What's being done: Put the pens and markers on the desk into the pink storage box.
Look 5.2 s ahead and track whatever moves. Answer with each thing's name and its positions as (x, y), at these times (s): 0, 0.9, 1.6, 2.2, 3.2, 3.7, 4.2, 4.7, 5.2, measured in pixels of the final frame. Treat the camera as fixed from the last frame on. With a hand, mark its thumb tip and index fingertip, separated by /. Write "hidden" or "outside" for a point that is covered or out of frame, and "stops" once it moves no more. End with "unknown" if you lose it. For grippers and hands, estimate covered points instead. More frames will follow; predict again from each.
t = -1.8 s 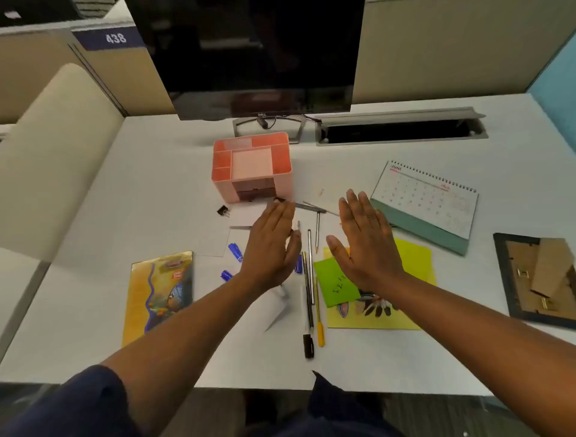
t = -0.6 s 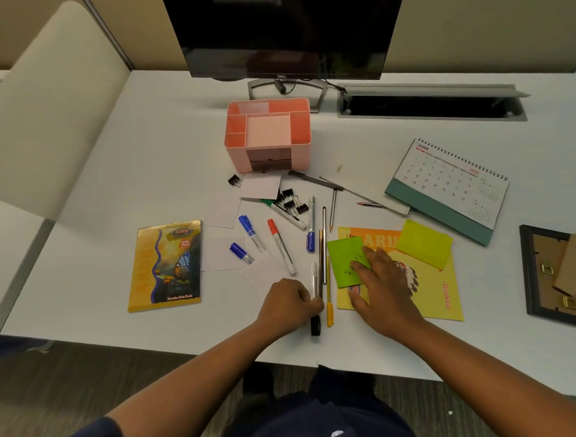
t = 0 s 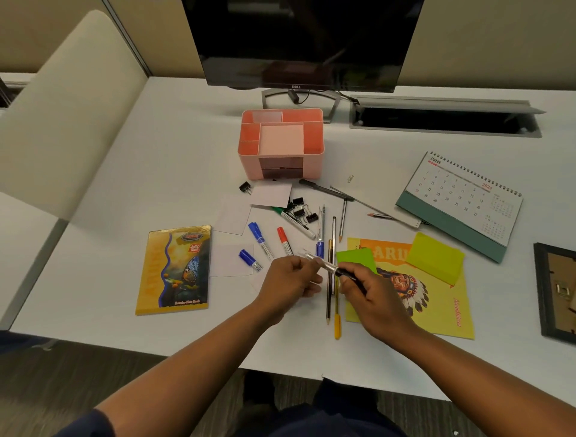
pink storage box: (282, 144) (284, 140) (318, 162) (319, 166) stops
black-capped white marker: (331, 268) (365, 247) (383, 204) (352, 182) stops
blue-capped marker: (321, 234) (321, 234) (321, 234) (321, 234) (324, 237) (322, 226) (367, 170) (359, 182) (358, 185)
left hand: (317, 259)/(321, 270) (270, 156)/(276, 153) (300, 184)/(310, 183) (308, 185)/(314, 184) (307, 184)/(315, 174) (305, 182)/(315, 175) (303, 183)/(314, 177) (302, 184)/(313, 173) (294, 190)/(312, 171)
right hand: (343, 279)/(333, 265) (380, 262)/(376, 248) (395, 221)/(394, 210) (354, 184)/(355, 183) (316, 261)/(318, 266) (335, 235)/(334, 232) (377, 165)/(376, 165) (358, 185)/(358, 173) (292, 235)/(294, 236)

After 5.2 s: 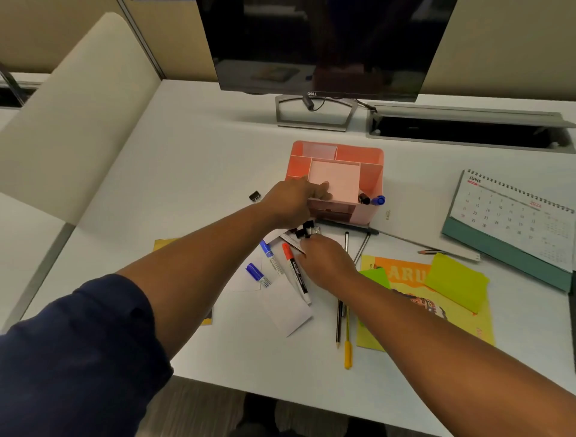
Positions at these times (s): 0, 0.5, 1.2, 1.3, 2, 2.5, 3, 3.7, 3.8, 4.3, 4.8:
green-capped white marker: (295, 243) (306, 254) (384, 188) (392, 179) (363, 187) stops
red-capped white marker: (296, 272) (296, 272) (296, 272) (296, 272) (296, 272) (293, 264) (357, 202) (366, 193) stops
left hand: (307, 204)/(327, 184) (310, 205)/(327, 186) (314, 197)/(324, 191) (316, 196)/(326, 189) (314, 199)/(326, 187) (307, 203)/(325, 185) (315, 201)/(327, 183) (309, 202)/(326, 183) (307, 202)/(326, 183) (286, 194)/(307, 184) (268, 203)/(300, 192)
right hand: (302, 250)/(305, 250) (313, 264)/(319, 259) (374, 188)/(376, 181) (387, 179)/(388, 173) (304, 258)/(305, 266) (294, 271)/(301, 272) (349, 206)/(354, 205) (371, 192)/(373, 187) (374, 191)/(377, 182) (285, 256)/(292, 259) (276, 269)/(284, 269)

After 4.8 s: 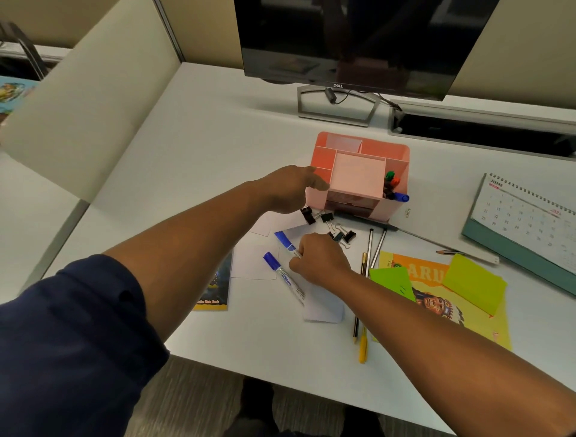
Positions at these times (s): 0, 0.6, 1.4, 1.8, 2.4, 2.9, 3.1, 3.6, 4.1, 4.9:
blue-capped white marker: (290, 246) (411, 183) (391, 192) (397, 189) (406, 186) stops
blue-capped white marker: (284, 277) (284, 277) (284, 277) (284, 277) (284, 270) (306, 251) (359, 235) (423, 175) (411, 177) (404, 177)
left hand: (291, 192)/(324, 184) (288, 193)/(322, 183) (290, 193)/(322, 183) (289, 193)/(322, 184) (290, 194)/(322, 185) (291, 192)/(321, 185) (291, 190)/(323, 184) (292, 190)/(323, 186) (295, 189)/(323, 184) (357, 258)/(356, 248)
right hand: (294, 260)/(303, 260) (401, 183)/(405, 181) (375, 192)/(382, 188) (382, 187)/(387, 174) (281, 276)/(297, 282) (304, 266)/(311, 270) (349, 236)/(353, 238) (413, 177)/(414, 170) (406, 175)/(399, 171) (375, 295)/(397, 264)

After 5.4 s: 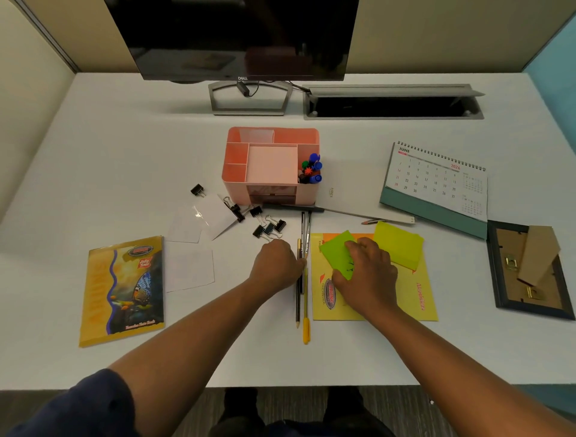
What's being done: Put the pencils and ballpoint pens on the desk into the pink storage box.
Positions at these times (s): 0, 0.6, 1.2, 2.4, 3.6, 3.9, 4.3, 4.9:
black and gold pencil: (299, 283) (298, 275) (294, 256) (293, 254) (279, 227) (285, 184) (244, 168) (245, 172)
silver striped pencil: (302, 250) (302, 250) (299, 239) (295, 236) (281, 221) (286, 179) (248, 166) (247, 169)
yellow ballpoint pen: (306, 306) (309, 308) (307, 311) (306, 249) (307, 228) (305, 180) (247, 162) (235, 177)
left hand: (303, 259)/(291, 270) (295, 255)/(286, 268) (301, 248)/(291, 257) (295, 241)/(307, 240) (273, 211)/(261, 199) (245, 188)/(235, 170) (233, 188)/(236, 181) (229, 191)/(228, 178)
right hand: (335, 272)/(350, 246) (305, 290)/(316, 294) (299, 295)/(314, 306) (306, 246)/(309, 243) (313, 232)/(315, 224) (314, 183)/(311, 173) (258, 158)/(251, 158) (240, 184)/(228, 161)

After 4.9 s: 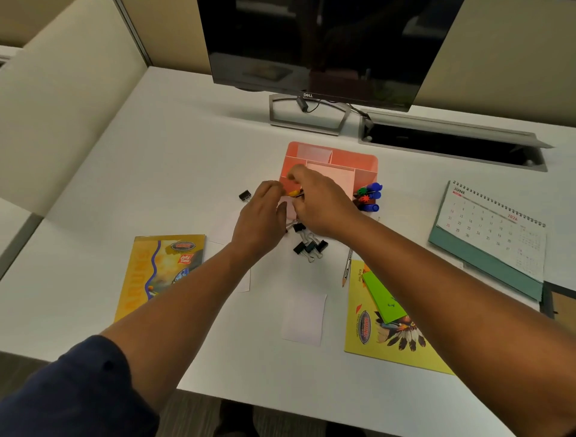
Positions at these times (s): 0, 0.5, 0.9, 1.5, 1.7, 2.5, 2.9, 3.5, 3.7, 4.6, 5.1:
grey striped pencil: (347, 267) (347, 267) (353, 256) (367, 270) (379, 267) (372, 243) (351, 244) (358, 182) (334, 173) (304, 174) (297, 175)
dark grey ballpoint pen: (343, 232) (343, 232) (343, 232) (349, 232) (346, 245) (356, 231) (343, 239) (349, 184) (331, 176) (302, 174) (303, 173)
left hand: (282, 204)/(283, 191) (299, 234)/(294, 220) (336, 265)/(337, 254) (337, 245)/(354, 231) (341, 246)/(348, 242) (353, 234)/(356, 219) (355, 239)/(344, 225) (288, 183)/(291, 179) (284, 201)/(291, 187) (279, 211)/(287, 183) (284, 230)/(276, 190)
right hand: (297, 200)/(289, 176) (355, 247)/(350, 247) (341, 265)/(353, 273) (357, 281)/(373, 293) (369, 277)/(381, 289) (363, 258)/(368, 261) (367, 258)/(362, 255) (385, 204)/(383, 194) (360, 179)/(351, 173) (319, 187)/(308, 174) (347, 238)/(335, 207)

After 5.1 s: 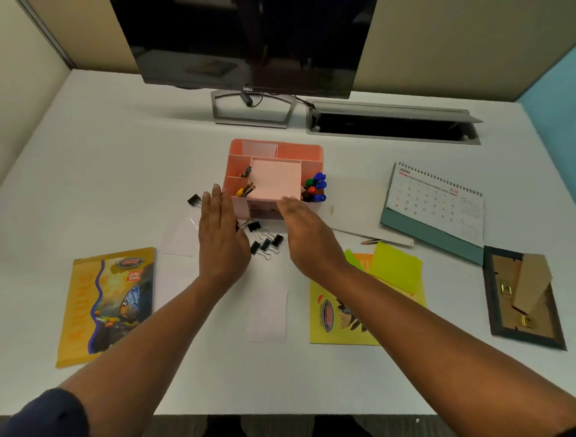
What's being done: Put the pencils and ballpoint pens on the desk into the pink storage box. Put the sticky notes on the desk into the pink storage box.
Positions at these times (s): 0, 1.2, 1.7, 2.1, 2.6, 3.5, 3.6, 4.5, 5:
green sticky note pad: (353, 260) (353, 260) (353, 260) (353, 260) (353, 260) (353, 260) (353, 260) (367, 286) (365, 288)
short pencil: (371, 241) hidden (347, 208) (270, 157) (251, 160) hidden hidden hidden hidden
left hand: (237, 231)/(221, 191) (292, 237)/(296, 210) (285, 235)/(286, 204) (281, 239)/(283, 207) (281, 241)/(283, 212) (269, 242)/(284, 225) (276, 249)/(283, 238) (347, 298)/(336, 262) (333, 280)/(331, 267)
right hand: (299, 231)/(284, 202) (363, 240)/(356, 239) (353, 201)/(351, 196) (289, 150)/(288, 141) (263, 165)/(257, 153) (319, 245)/(301, 218) (330, 249)/(320, 225) (359, 308)/(369, 276) (377, 289)/(382, 272)

